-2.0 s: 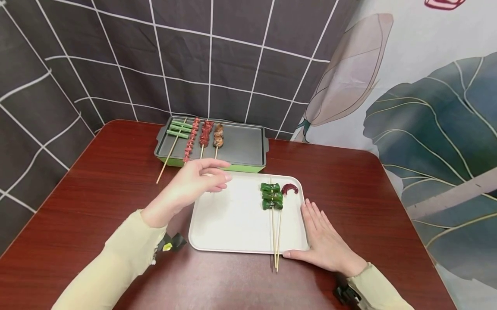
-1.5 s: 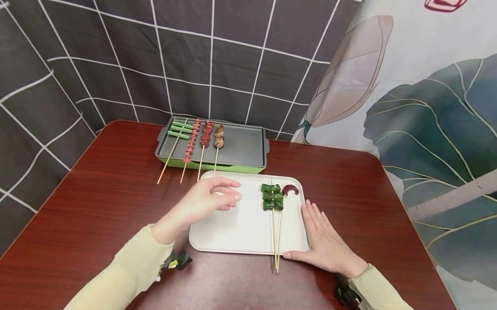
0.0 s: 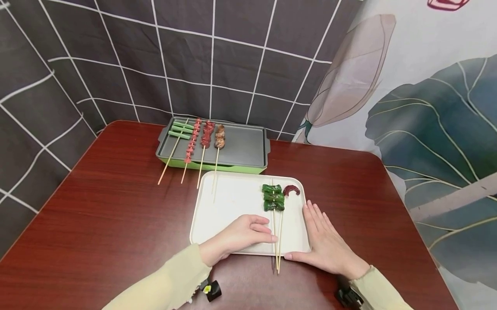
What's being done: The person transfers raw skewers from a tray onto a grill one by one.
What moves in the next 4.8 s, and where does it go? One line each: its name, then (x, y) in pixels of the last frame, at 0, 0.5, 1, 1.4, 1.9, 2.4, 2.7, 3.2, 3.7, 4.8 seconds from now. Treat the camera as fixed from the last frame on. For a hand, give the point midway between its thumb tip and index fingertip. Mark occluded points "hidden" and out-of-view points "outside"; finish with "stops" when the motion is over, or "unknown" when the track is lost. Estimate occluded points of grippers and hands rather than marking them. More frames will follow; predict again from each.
green pepper skewer: (273, 200) (273, 200) (273, 200) (273, 200) (273, 200) (273, 200) (272, 200) (273, 200) (275, 197) (258, 158)
left hand: (276, 231) (279, 234) (281, 235) (281, 236) (281, 236) (279, 237) (278, 236) (277, 237) (276, 237) (256, 198)

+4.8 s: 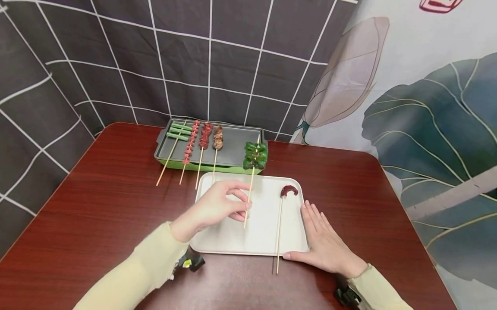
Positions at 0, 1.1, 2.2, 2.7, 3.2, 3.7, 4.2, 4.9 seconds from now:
green pepper skewer: (256, 158) (232, 140) stops
dark red octopus tentacle skewer: (284, 193) (284, 193) (284, 193) (284, 193) (284, 193) (284, 193) (284, 192) (275, 162)
left hand: (254, 197) (234, 165) (262, 201) (276, 226) (282, 234) (284, 235) (286, 235) (275, 200)

